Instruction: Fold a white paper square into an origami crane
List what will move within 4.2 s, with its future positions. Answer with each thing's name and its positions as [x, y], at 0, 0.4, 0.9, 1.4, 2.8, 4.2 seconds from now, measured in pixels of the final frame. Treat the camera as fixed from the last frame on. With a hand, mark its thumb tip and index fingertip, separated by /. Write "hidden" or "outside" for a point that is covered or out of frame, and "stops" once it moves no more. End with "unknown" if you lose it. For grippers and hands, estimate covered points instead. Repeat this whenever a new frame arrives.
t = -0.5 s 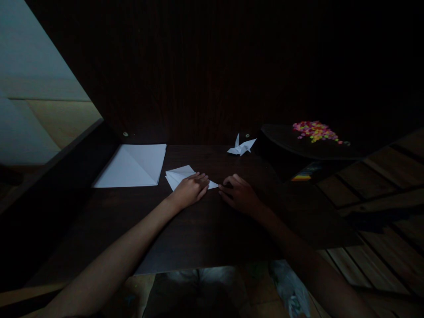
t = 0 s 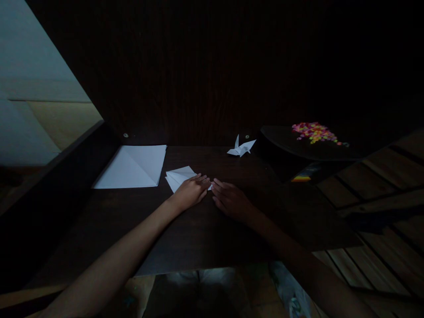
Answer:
partly folded white origami paper: [185, 180] [189, 180] [192, 183] [193, 183] stops
left hand: [207, 189]/[211, 183] [195, 186]/[202, 180] [188, 185]/[196, 176] [192, 188]/[198, 176] [196, 188]/[197, 173] [190, 193]/[193, 190]
right hand: [215, 198]/[208, 190] [212, 198]/[208, 190] [210, 196]/[207, 190] [200, 190]/[195, 181] [198, 192]/[195, 180] [203, 182]/[205, 170]

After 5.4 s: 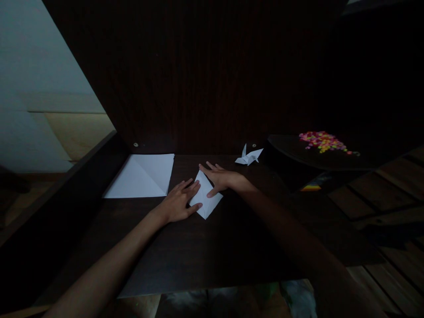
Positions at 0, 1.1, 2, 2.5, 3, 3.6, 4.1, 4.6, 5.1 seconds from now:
partly folded white origami paper: [205, 194] [205, 195] [205, 195] [205, 195] [205, 195] [205, 195] [204, 194] [204, 206] [204, 222]
left hand: [201, 206]/[202, 186] [202, 202]/[202, 176] [208, 194]/[205, 171] [208, 194]/[205, 171] [208, 194]/[205, 171] [208, 194]/[205, 172] [207, 194]/[200, 171] [202, 176]/[203, 175] [203, 183]/[202, 184]

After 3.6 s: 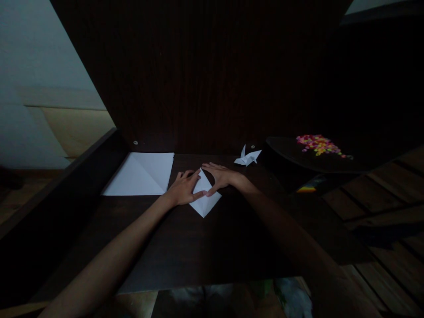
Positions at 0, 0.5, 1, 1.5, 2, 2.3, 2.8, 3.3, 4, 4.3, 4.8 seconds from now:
partly folded white origami paper: [203, 194] [203, 194] [203, 205] [202, 221] [203, 229] [203, 232] [199, 225] [204, 214] [206, 211] stops
left hand: [207, 193]/[204, 171] [206, 194]/[199, 171] [201, 175]/[202, 174] [203, 182]/[202, 184] [203, 188]/[202, 190] [205, 191]/[203, 192] [205, 186]/[204, 189] [211, 199]/[202, 203] [203, 202]/[202, 203] [203, 201]/[199, 202] [204, 200]/[196, 202]
right hand: [207, 198]/[200, 166] [203, 169]/[201, 168] [202, 175]/[202, 176] [205, 182]/[205, 183] [203, 188]/[205, 187] [204, 188]/[206, 188] [206, 182]/[207, 184] [207, 186]/[207, 183] [209, 202]/[215, 205] [211, 200]/[214, 201] [211, 199]/[212, 201]

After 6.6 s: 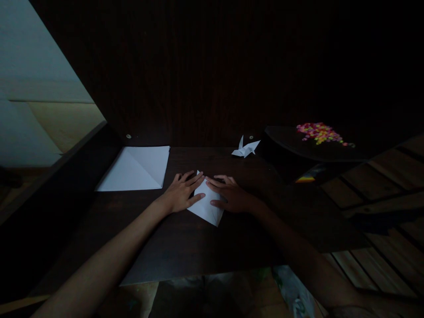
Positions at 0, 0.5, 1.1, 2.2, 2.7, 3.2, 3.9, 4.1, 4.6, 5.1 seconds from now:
partly folded white origami paper: [207, 201] [207, 201] [208, 198] [211, 193] [211, 195] [208, 183] [206, 189] [205, 191] [208, 192] [209, 188]
left hand: [203, 196]/[207, 177] [206, 203]/[204, 175] [205, 207]/[203, 171] [210, 189]/[209, 184] [206, 190]/[212, 187] [199, 183]/[204, 178] [205, 188]/[205, 180] [205, 186]/[205, 182] [201, 194]/[205, 178] [193, 205]/[204, 174]
right hand: [210, 205]/[203, 184] [213, 225]/[205, 186] [212, 200]/[210, 176] [220, 182]/[218, 176] [219, 193]/[220, 173] [221, 181]/[224, 172] [216, 187]/[218, 177] [215, 189]/[217, 180] [219, 186]/[216, 182] [227, 199]/[216, 179]

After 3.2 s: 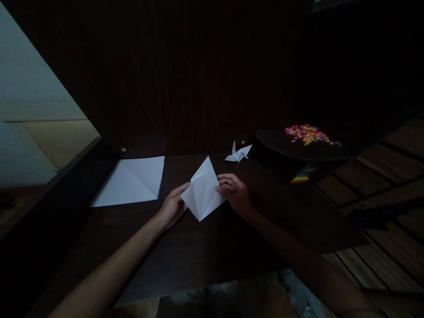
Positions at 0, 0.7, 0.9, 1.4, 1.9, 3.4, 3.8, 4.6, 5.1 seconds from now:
partly folded white origami paper: [203, 190] [201, 197] [201, 199] [204, 200] [205, 196] [203, 192] [202, 193] [201, 195] [200, 196]
left hand: [195, 191]/[199, 186] [200, 195]/[200, 188] [200, 194]/[201, 189] [197, 202]/[200, 186] [189, 213]/[199, 182] [193, 203]/[191, 179] [192, 201]/[188, 177] [188, 197]/[193, 180] [187, 196]/[191, 178]
right hand: [216, 187]/[218, 178] [212, 194]/[214, 183] [211, 196]/[212, 187] [215, 192]/[212, 189] [223, 205]/[211, 186] [212, 198]/[209, 189] [213, 200]/[209, 191] [212, 196]/[209, 193] [211, 202]/[207, 194]

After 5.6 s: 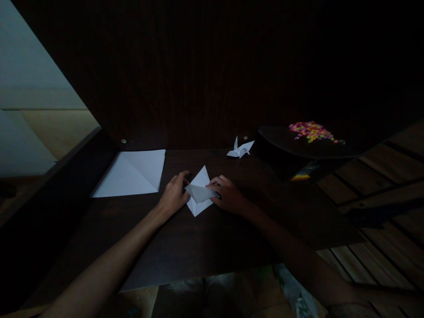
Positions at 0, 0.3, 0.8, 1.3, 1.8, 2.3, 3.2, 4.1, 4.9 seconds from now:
left hand: [186, 191]/[191, 174] [187, 192]/[193, 184] [196, 190]/[192, 188] [197, 191]/[194, 188] [194, 189]/[194, 174] [194, 189]/[194, 173] [196, 189]/[200, 175] [198, 198]/[199, 193] [197, 208]/[206, 201]
right hand: [211, 197]/[205, 191] [211, 195]/[205, 191] [209, 190]/[209, 189] [210, 194]/[210, 186] [210, 196]/[208, 184] [209, 186]/[211, 177] [213, 172]/[211, 173] [216, 183]/[219, 185] [225, 188]/[227, 189]

